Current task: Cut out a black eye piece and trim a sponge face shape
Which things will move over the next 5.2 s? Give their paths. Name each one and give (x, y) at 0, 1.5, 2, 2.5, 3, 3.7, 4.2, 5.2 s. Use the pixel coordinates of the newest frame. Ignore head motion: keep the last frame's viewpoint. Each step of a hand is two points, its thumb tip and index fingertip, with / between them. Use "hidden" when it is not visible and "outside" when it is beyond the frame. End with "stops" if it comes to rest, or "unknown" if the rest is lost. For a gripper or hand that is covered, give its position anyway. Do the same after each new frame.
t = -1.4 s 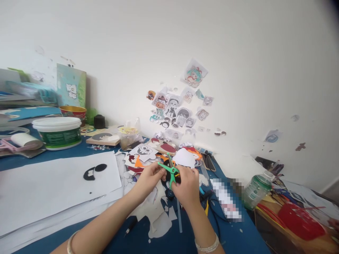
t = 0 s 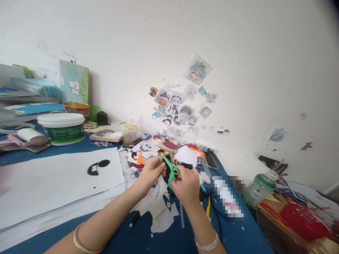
green scissors: (173, 168) (170, 168) (170, 169) (171, 168) (179, 165) (180, 165) (173, 168) (170, 170)
black oval eye piece: (167, 167) (165, 169) (164, 169) (165, 166) (170, 169) (175, 170) (167, 166) (164, 166)
left hand: (167, 162)/(166, 166) (168, 162)/(168, 164) (169, 162)/(170, 163) (168, 162)/(167, 165) (170, 169)/(168, 171) (173, 175)/(165, 177) (168, 163)/(170, 166) (167, 163)/(167, 165)
right hand: (177, 177)/(175, 169) (177, 178)/(173, 167) (177, 178)/(173, 169) (178, 176)/(174, 169) (181, 172)/(181, 161) (177, 170)/(179, 162) (177, 177)/(174, 166) (177, 179)/(172, 169)

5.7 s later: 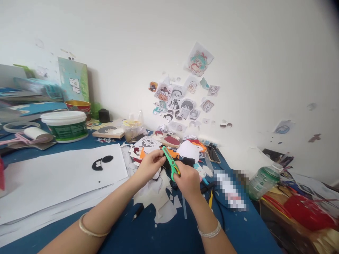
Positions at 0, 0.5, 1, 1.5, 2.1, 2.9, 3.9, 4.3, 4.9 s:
green scissors: (172, 164) (173, 166) (172, 166) (173, 167) (172, 166) (172, 167) (185, 161) (176, 163) (173, 164)
black oval eye piece: (166, 161) (167, 162) (166, 163) (166, 163) (165, 162) (166, 165) (174, 163) (170, 163) (168, 164)
left hand: (168, 157)/(166, 162) (168, 157)/(169, 161) (169, 159)/(170, 162) (168, 159)/(168, 163) (169, 157)/(171, 161) (170, 160)/(171, 161) (178, 167)/(175, 172) (171, 159)/(170, 165) (170, 159)/(170, 163)

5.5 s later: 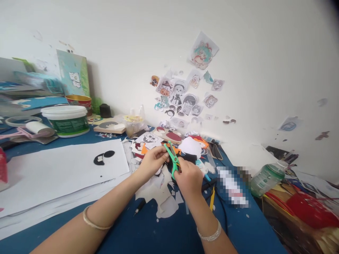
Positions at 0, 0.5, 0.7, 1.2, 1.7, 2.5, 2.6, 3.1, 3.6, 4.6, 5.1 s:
green scissors: (174, 159) (183, 158) (182, 159) (180, 159) (180, 158) (175, 161) (171, 166) (194, 151) (195, 150) (179, 153) (187, 156)
black oval eye piece: (168, 155) (149, 139) (137, 146) (112, 160) (111, 162) (108, 159) stops
cream scrap sheet with cut-out holes: (156, 189) (156, 189) (156, 189) (156, 189) (156, 189) (160, 187) (162, 182) (160, 163) (178, 162) (158, 149) (156, 147)
left hand: (172, 154)/(171, 156) (150, 140)/(149, 145) (120, 142)/(121, 147) (113, 161)/(112, 166) (115, 161)/(115, 151) (147, 196)/(152, 174) (154, 206)/(159, 181) (147, 167)/(149, 162) (169, 167)/(176, 156) (154, 153)/(157, 146) (150, 151)/(155, 149)
right hand: (182, 168)/(177, 159) (180, 164)/(184, 156) (182, 164)/(184, 157) (184, 165)/(182, 156) (184, 165)/(183, 155) (173, 171)/(176, 159) (171, 177)/(174, 162) (192, 158)/(196, 150) (197, 155)/(198, 150) (185, 161)/(185, 151) (191, 160)/(187, 155)

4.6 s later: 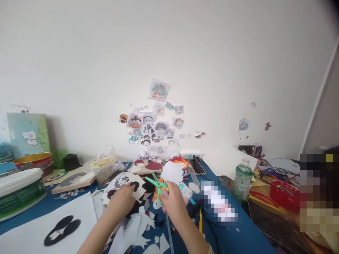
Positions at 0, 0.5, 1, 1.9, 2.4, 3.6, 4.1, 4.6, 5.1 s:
green scissors: (159, 186) (169, 185) (171, 186) (169, 187) (171, 188) (172, 186) stops
paper with sponge face drawing: (121, 182) (121, 182) (121, 182) (121, 182) (121, 182) (130, 182) (129, 183) (129, 183) (125, 163)
cream scrap sheet with cut-out holes: (136, 189) (134, 187) (134, 187) (137, 189) (148, 188) stops
left hand: (132, 196)/(136, 186) (128, 195)/(134, 189) (124, 193)/(126, 188) (128, 200)/(132, 198) (128, 198)/(136, 182) (121, 184)/(120, 179) (124, 186)/(119, 188) (122, 185)/(118, 188) (117, 172)/(119, 174)
right hand: (165, 192)/(165, 181) (173, 188)/(170, 184) (177, 188)/(172, 183) (182, 184)/(179, 180) (181, 186)/(178, 184) (175, 190)/(171, 188) (174, 191)/(169, 189) (173, 192)/(169, 192) (170, 188)/(167, 185)

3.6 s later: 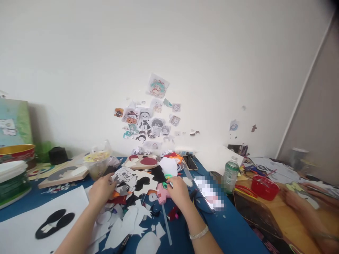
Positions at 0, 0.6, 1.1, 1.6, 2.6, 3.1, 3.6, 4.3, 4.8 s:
paper with sponge face drawing: (126, 177) (124, 178) (124, 178) (123, 158) (157, 176) (156, 177) (157, 176) (154, 182) (152, 182)
left hand: (116, 180)/(114, 175) (118, 182)/(112, 184) (117, 180)/(112, 183) (114, 167)/(115, 169) (144, 177)/(144, 177) (150, 184)/(144, 171) (148, 185)/(144, 169) (140, 189)/(142, 179) (138, 188)/(140, 185)
right hand: (170, 184)/(166, 182) (169, 185)/(164, 184) (168, 186)/(164, 186) (165, 183)/(163, 179) (169, 178)/(172, 183) (169, 178)/(171, 182) (169, 180)/(173, 183) (164, 183)/(169, 187) (165, 179)/(164, 185)

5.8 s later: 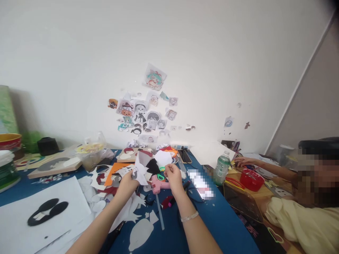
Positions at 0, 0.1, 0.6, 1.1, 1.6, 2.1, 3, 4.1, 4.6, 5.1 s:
stack of colored craft sheets: (219, 150) (219, 150) (219, 150) (219, 150) (219, 150) (219, 150) (219, 150) (219, 150) (191, 155) (188, 155)
left hand: (142, 175)/(142, 174) (147, 171)/(148, 177) (152, 174)/(152, 172) (153, 176)/(154, 172) (154, 174)/(154, 172) (153, 173)/(153, 176) (154, 175)/(153, 178) unknown
right hand: (166, 165)/(166, 168) (162, 167)/(161, 170) (153, 172)/(153, 173) (152, 174)/(152, 176) (153, 176)/(153, 176) (155, 173)/(154, 177) (152, 176)/(152, 180) (189, 157)/(191, 157) (197, 155)/(196, 157) (192, 161)/(192, 164)

